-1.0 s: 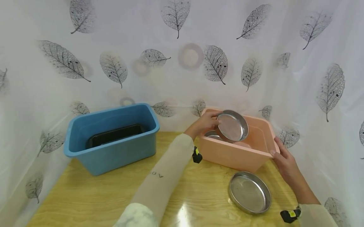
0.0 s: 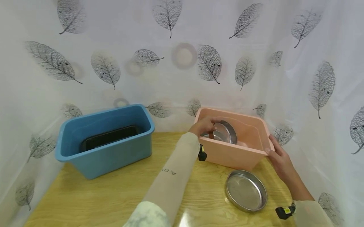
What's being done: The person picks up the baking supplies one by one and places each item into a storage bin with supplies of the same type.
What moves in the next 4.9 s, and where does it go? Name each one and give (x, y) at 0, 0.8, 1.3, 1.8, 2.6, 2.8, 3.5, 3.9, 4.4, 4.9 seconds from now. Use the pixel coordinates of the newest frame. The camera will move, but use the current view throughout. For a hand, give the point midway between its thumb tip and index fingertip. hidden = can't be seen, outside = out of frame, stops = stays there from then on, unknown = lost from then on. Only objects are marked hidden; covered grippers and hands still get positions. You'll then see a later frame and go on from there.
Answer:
round steel cake pan: (224, 134) (235, 142) stops
left hand: (219, 124) (224, 120) (226, 127) (227, 140) (226, 165) (226, 170) (231, 175) (235, 181) (235, 179) (232, 174)

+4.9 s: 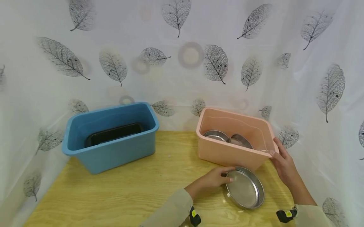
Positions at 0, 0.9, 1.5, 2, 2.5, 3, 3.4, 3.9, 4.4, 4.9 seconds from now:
round steel cake pan: (245, 187) (242, 190) (244, 191) (247, 183) (247, 164) (240, 139) (237, 130) (236, 129) (232, 132) (245, 141)
left hand: (236, 175) (232, 178) (233, 178) (233, 170) (230, 152) (224, 130) (223, 120) (226, 119) (225, 122) (224, 123)

